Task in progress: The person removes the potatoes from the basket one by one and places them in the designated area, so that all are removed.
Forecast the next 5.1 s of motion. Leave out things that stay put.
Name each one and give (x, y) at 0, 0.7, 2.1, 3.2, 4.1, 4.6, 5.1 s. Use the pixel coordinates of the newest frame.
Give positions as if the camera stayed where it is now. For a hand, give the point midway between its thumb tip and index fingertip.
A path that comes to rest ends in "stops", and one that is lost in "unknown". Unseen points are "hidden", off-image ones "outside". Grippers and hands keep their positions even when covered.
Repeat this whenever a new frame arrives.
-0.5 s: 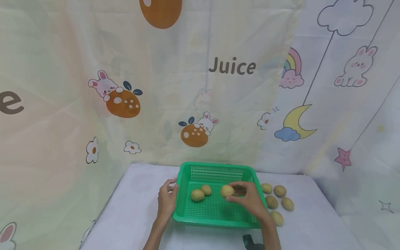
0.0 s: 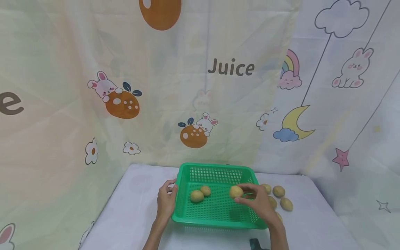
yellow potato: (236, 192) (249, 193) (273, 202) (284, 215) (292, 219) stops
right hand: (238, 193) (251, 193) (275, 202) (287, 215) (295, 220) stops

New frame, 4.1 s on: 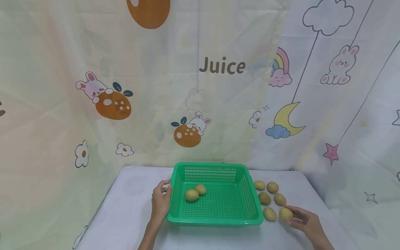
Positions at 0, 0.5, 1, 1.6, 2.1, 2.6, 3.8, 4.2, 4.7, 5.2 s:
right hand: (288, 215) (289, 216) (290, 217) (291, 216) (290, 215) (289, 215) (291, 214) (291, 215) (296, 213) (303, 209)

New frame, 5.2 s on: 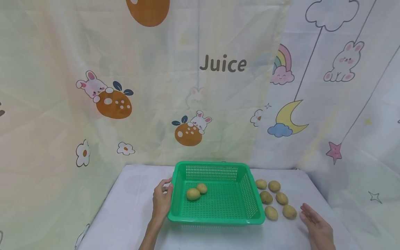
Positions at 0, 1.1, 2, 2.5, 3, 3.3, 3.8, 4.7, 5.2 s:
right hand: (305, 208) (267, 181) (230, 173) (215, 174) (209, 174) (206, 176) (204, 181) (205, 188) (204, 189)

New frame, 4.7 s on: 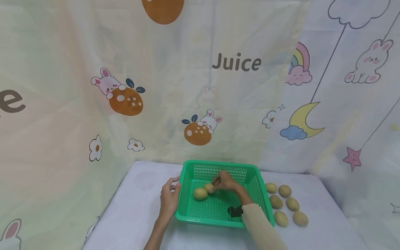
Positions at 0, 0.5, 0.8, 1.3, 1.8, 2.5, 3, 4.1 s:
yellow potato: (210, 188) (209, 188) (209, 188) (210, 188) (211, 189) (212, 188) (211, 184) (224, 188)
right hand: (212, 189) (212, 189) (212, 190) (212, 190) (213, 191) (214, 190) (213, 186) (225, 190)

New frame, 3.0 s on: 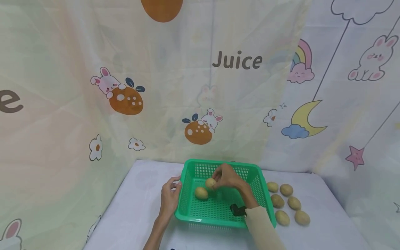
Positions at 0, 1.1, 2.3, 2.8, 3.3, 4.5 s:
yellow potato: (211, 183) (224, 188) (245, 193) (252, 197) (262, 201) (284, 217)
right hand: (214, 186) (226, 190) (247, 195) (255, 200) (264, 204) (288, 217)

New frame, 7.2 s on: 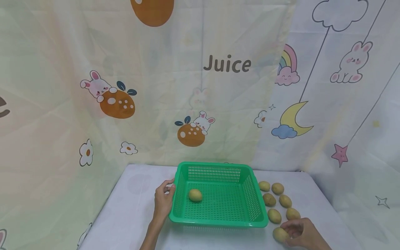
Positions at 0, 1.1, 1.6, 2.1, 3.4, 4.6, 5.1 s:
right hand: (286, 237) (284, 233) (285, 232) (285, 232) (285, 213) (250, 187) (233, 179)

